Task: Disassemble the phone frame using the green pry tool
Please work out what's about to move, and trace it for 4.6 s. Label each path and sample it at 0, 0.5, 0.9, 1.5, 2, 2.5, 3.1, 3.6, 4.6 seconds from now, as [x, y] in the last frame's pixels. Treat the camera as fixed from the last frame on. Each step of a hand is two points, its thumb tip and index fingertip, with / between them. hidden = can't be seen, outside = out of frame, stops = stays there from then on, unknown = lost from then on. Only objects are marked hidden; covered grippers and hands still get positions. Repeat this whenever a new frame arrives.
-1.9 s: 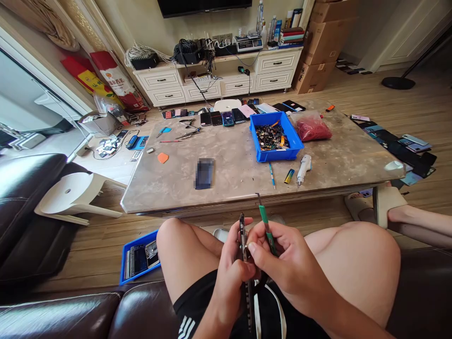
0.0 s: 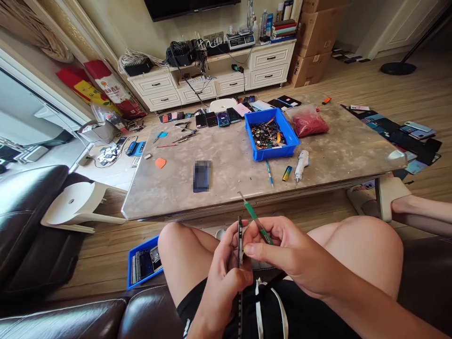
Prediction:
black phone chassis with screen: [240, 259] [240, 276] [243, 272] [245, 270] [243, 265] [241, 256] [242, 263] [241, 263] [229, 264]
green pry tool: [256, 220] [255, 220] [258, 219] [256, 214] [255, 219] [261, 227] [258, 221] [249, 231] [232, 229]
left hand: [249, 272]/[246, 224] [245, 271]/[258, 246] [244, 264]/[257, 239] [237, 253]/[256, 221] [247, 261]/[253, 226] [249, 260]/[231, 221] [248, 268]/[234, 218] [248, 266]/[229, 220] [221, 265]/[234, 254]
right hand: [244, 252]/[251, 254] [237, 249]/[246, 250] [237, 238]/[243, 247] [239, 237]/[247, 244] [239, 248]/[249, 250] [246, 250]/[250, 258] [241, 254]/[251, 258] [237, 253]/[244, 264] [227, 251]/[227, 262]

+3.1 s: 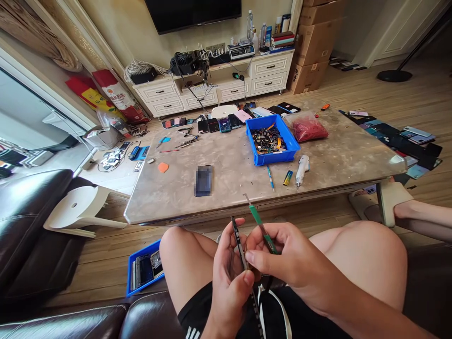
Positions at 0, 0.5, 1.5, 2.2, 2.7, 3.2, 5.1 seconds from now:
black phone chassis with screen: [245, 266] [244, 266] [232, 267] [242, 272] [247, 267] [249, 261] [192, 247]
green pry tool: [260, 224] [252, 234] [235, 232] [240, 230] [247, 229] [249, 224] [224, 172]
left hand: [251, 270]/[237, 222] [251, 269]/[232, 223] [224, 268]/[237, 258] [236, 263]/[245, 243] [257, 252]/[252, 230] [259, 244]/[250, 229] [182, 229]/[190, 226]
right hand: [244, 257]/[254, 260] [241, 255]/[247, 266] [230, 253]/[230, 265] [239, 250]/[244, 264] [247, 249]/[244, 259] [249, 241]/[249, 253] [220, 175]/[225, 177]

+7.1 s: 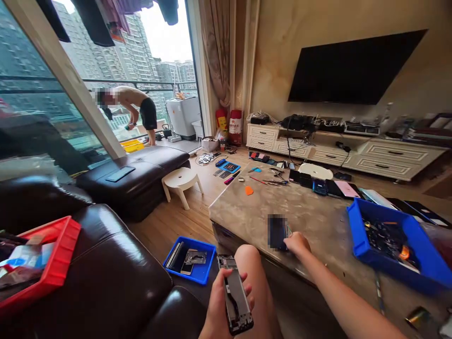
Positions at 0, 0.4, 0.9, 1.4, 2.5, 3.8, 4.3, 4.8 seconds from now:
black phone chassis with screen: [234, 294] [236, 294] [243, 274] [278, 272] [318, 304] outside outside outside
blue phone back housing: [278, 233] [276, 233] [275, 233] [298, 256] [316, 299] outside outside outside
left hand: [232, 272]/[240, 273] [235, 271]/[246, 276] [245, 255]/[249, 255] [266, 249]/[285, 252] [306, 271]/[320, 273] outside outside outside
right hand: [286, 239]/[291, 242] [281, 235]/[287, 238] [275, 232]/[278, 232] [309, 276]/[294, 258] outside/[356, 312] outside/[377, 324] outside [361, 331]/[347, 326]

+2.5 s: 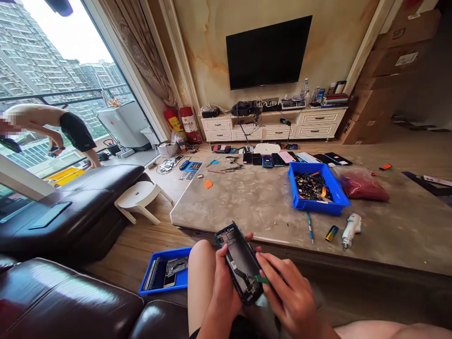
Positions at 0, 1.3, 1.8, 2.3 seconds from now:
black phone chassis with screen: [240, 264] [267, 296] [272, 313] [266, 294]
green pry tool: [263, 280] [312, 259] [325, 266] [292, 260]
blue phone back housing: [238, 261] [263, 292] [268, 306] [260, 289]
left hand: [233, 242]/[246, 238] [275, 323]/[280, 292] outside/[288, 323] [271, 311]/[273, 301]
right hand: [268, 282]/[259, 257] [283, 269]/[270, 259] [290, 289]/[285, 281] [260, 269]/[260, 269]

